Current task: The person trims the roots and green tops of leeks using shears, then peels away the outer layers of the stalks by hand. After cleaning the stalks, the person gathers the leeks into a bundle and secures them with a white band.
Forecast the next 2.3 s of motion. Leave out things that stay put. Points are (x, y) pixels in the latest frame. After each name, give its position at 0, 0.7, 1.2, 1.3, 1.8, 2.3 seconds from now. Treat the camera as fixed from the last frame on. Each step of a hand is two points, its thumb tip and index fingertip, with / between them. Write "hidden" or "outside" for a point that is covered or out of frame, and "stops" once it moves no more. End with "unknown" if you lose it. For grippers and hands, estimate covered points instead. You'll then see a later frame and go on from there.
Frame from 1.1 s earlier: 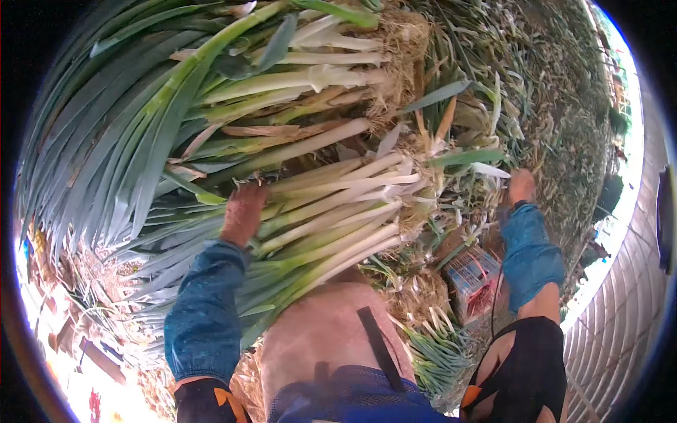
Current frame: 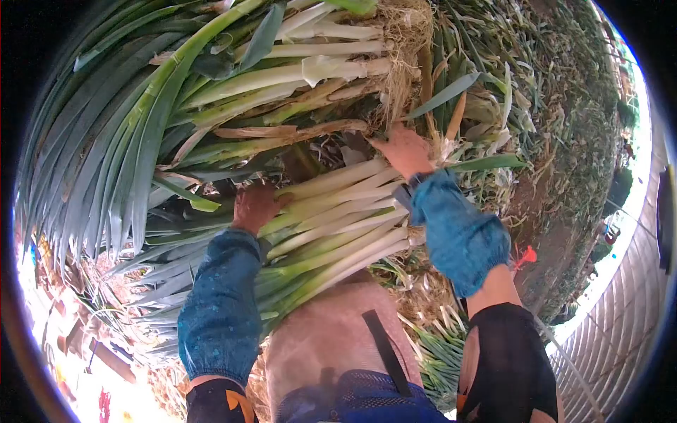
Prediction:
single leek with a long pale stalk: (323, 180) (304, 192) (331, 205) (334, 209) (334, 205) (344, 207)
bunch of peeled leeks: (312, 235) (313, 249) (323, 250) (323, 250) (322, 257) (336, 250)
left hand: (291, 198)/(269, 188) (294, 223)/(275, 216) (306, 218)/(301, 217) (308, 225)/(303, 223) (317, 236)/(300, 229) (323, 227)/(305, 215)
right hand: (384, 144)/(394, 138) (354, 178)/(361, 173) (369, 199)/(379, 192) (369, 182)/(387, 174) (441, 172)/(444, 170) (384, 203)/(385, 201)

